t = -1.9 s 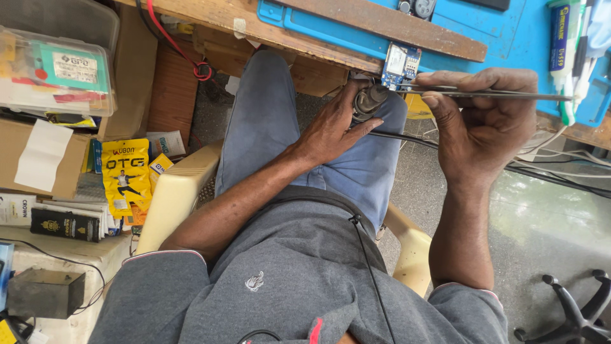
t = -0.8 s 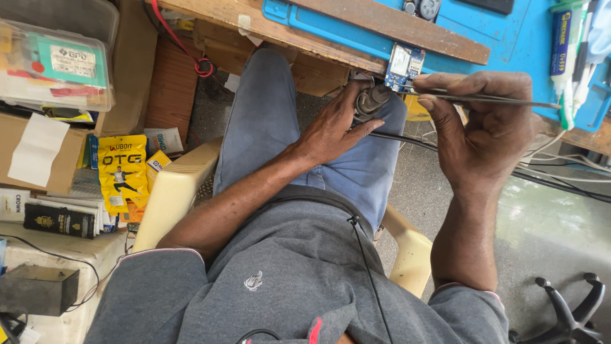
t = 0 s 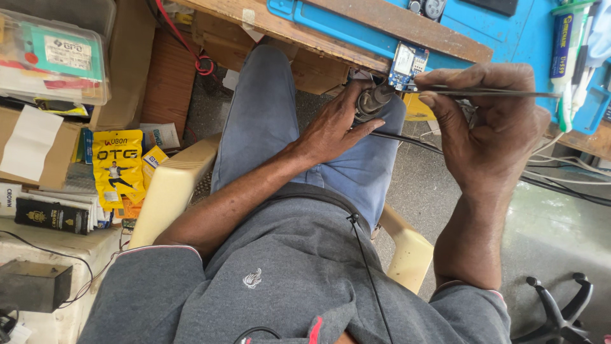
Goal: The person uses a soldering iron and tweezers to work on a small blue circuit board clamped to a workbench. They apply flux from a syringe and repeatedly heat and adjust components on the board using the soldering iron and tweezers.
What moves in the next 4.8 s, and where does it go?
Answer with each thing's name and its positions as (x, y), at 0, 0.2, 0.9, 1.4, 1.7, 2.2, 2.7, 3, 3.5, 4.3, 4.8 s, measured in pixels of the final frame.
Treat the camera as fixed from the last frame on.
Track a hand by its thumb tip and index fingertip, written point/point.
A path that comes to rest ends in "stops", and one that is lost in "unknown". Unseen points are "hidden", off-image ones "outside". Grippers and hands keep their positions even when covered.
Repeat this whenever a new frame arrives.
hot air soldering handpiece: (370, 102) (370, 102) (370, 101) (357, 102) (341, 113) (340, 110) (344, 106) (348, 107) (349, 107) (351, 107) (348, 115)
long metal tweezers: (481, 92) (482, 91) (481, 84) (480, 81) (481, 83) (480, 88) (483, 86) (489, 83) (490, 88) (492, 87) outside
left hand: (380, 124)/(371, 88) (380, 123)/(370, 88) (380, 123)/(371, 88) (372, 119)/(361, 87) (357, 126)/(349, 103) (359, 123)/(349, 99) (361, 121)/(351, 99) (365, 123)/(356, 98) (366, 125)/(358, 100) (368, 126)/(360, 101) (367, 130)/(360, 107)
right hand: (429, 94)/(466, 83) (430, 91)/(465, 81) (426, 87)/(463, 75) (424, 88)/(461, 73) (423, 88)/(462, 74) (422, 89)/(462, 74) (426, 90)/(466, 77) (430, 88)/(472, 73) (430, 91)/(475, 77) (435, 88)/(483, 74) (550, 72)/(609, 72)

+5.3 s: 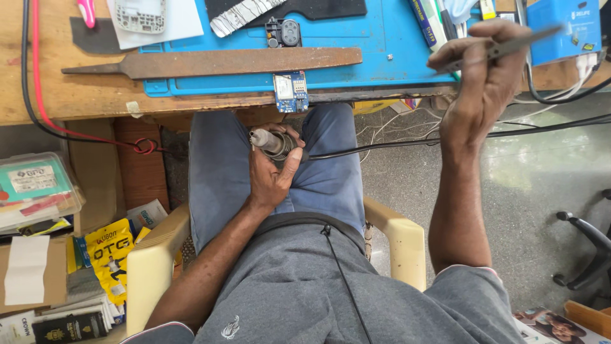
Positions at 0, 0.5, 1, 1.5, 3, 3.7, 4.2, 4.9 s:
hot air soldering handpiece: (275, 144) (275, 145) (275, 145) (275, 145) (286, 132) (290, 122) stops
long metal tweezers: (498, 51) (415, 55) (513, 46) (473, 62) (417, 88) (384, 92) (386, 83) (377, 98)
left hand: (301, 151)/(284, 134) (300, 151)/(284, 134) (301, 152)/(284, 133) (301, 152)/(285, 133) (299, 143)/(284, 118) (304, 133)/(288, 107) stops
right hand: (462, 41)/(466, 29) (399, 69)/(401, 64) (541, 29)/(490, 43) (420, 66)/(447, 53) (386, 91)/(425, 77) (334, 104)/(369, 87) (332, 96)/(373, 75) (325, 108)/(357, 90)

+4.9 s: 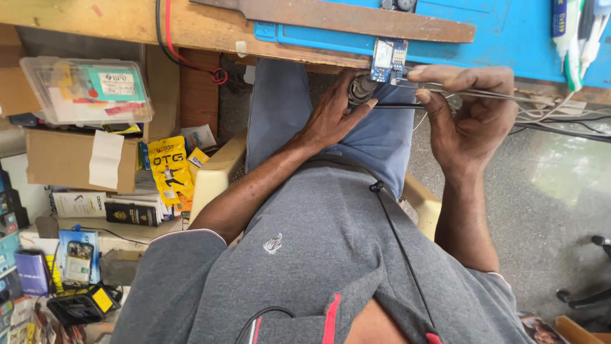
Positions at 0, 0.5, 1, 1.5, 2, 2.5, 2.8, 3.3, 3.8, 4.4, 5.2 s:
long metal tweezers: (477, 93) (469, 83) (471, 81) (465, 79) (458, 80) (451, 82) (446, 84) (445, 83) (440, 86) (442, 84) (477, 85)
right hand: (419, 89)/(459, 80) (414, 83)/(454, 73) (414, 80)/(455, 73) (408, 80)/(447, 73) (406, 82)/(443, 67) (404, 81)/(436, 75) (399, 81)/(428, 78) (400, 82)/(421, 79) (402, 84)/(414, 84) (402, 84)/(414, 83) (417, 80)/(457, 66)

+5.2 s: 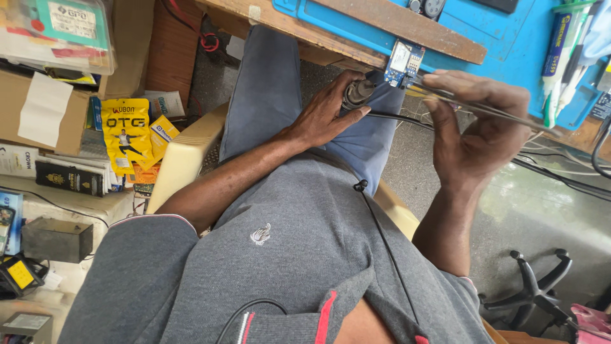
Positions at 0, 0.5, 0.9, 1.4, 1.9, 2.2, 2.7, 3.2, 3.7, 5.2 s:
hot air soldering handpiece: (357, 94) (355, 91) (347, 92) (344, 94) (345, 94) (345, 93) (349, 93) (356, 94) stops
long metal tweezers: (482, 109) (471, 109) (462, 123) (437, 119) (433, 114) (437, 113) (448, 112) (458, 111) (460, 112) (457, 107)
right hand: (426, 92)/(468, 86) (433, 97)/(463, 95) (424, 108)/(441, 101) (402, 107)/(422, 99) (399, 104)/(415, 98) (401, 103)/(416, 100) (407, 103)/(427, 98) (420, 104)/(442, 99) (423, 101)/(444, 97) (418, 103)/(441, 95)

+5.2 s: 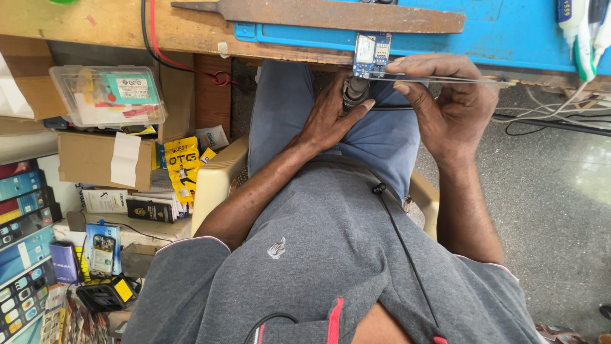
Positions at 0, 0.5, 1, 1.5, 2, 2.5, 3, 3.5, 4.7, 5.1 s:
hot air soldering handpiece: (356, 90) (356, 91) (349, 97) (332, 109) (332, 107) (333, 106) (335, 104) (345, 97) (360, 89) (360, 89)
long metal tweezers: (439, 79) (439, 83) (450, 79) (594, 34) (609, 33) (596, 29) (594, 28) (551, 54) (466, 72) (466, 73)
tiny silver component: (367, 75) (366, 76) (428, 54) (504, 28) (494, 35) (495, 34) (495, 34) (446, 55) (382, 72) (380, 73)
left hand: (371, 104)/(360, 72) (372, 104)/(361, 74) (365, 111)/(355, 82) (352, 120)/(344, 99) (353, 118)/(344, 98) (354, 118)/(344, 97) (354, 116)/(346, 96) (362, 109)/(352, 81) (373, 104)/(365, 72) (372, 104)/(365, 72)
right hand: (397, 85)/(417, 71) (393, 86)/(413, 76) (404, 82)/(427, 67) (537, 34)/(569, 22) (541, 32)/(592, 18) (535, 33)/(582, 17) (534, 31)/(583, 18) (496, 56)/(540, 47) (420, 74)/(457, 60) (419, 76)/(456, 62)

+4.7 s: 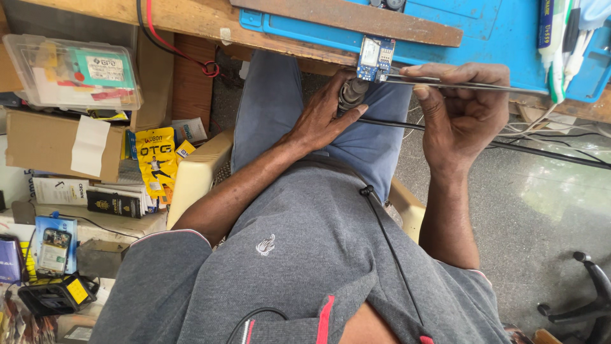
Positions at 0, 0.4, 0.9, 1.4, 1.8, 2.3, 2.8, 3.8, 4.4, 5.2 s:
hot air soldering handpiece: (352, 93) (353, 92) (353, 92) (354, 91) (354, 92) (353, 92) (353, 93) (354, 92) (354, 92) (338, 103)
long metal tweezers: (463, 85) (462, 86) (455, 87) (443, 87) (442, 87) (441, 89) (441, 90) (445, 93) (440, 90) (575, 67)
tiny silver component: (384, 77) (382, 78) (378, 78) (371, 79) (370, 78) (369, 79) (369, 79) (371, 78) (423, 62) (497, 40)
left hand: (364, 108)/(359, 77) (363, 108)/(359, 76) (364, 108)/(358, 75) (365, 108)/(359, 75) (365, 108)/(359, 75) (365, 108)/(359, 76) (365, 109)/(359, 77) (365, 110)/(358, 74) (365, 109)/(358, 74) (353, 116)/(345, 91)
right hand: (420, 83)/(455, 73) (419, 84)/(454, 74) (411, 85)/(446, 73) (399, 89)/(428, 78) (397, 87)/(425, 81) (396, 89)/(425, 83) (397, 89)/(427, 83) (400, 89)/(433, 83) (397, 90)/(429, 79) (530, 55)/(567, 59)

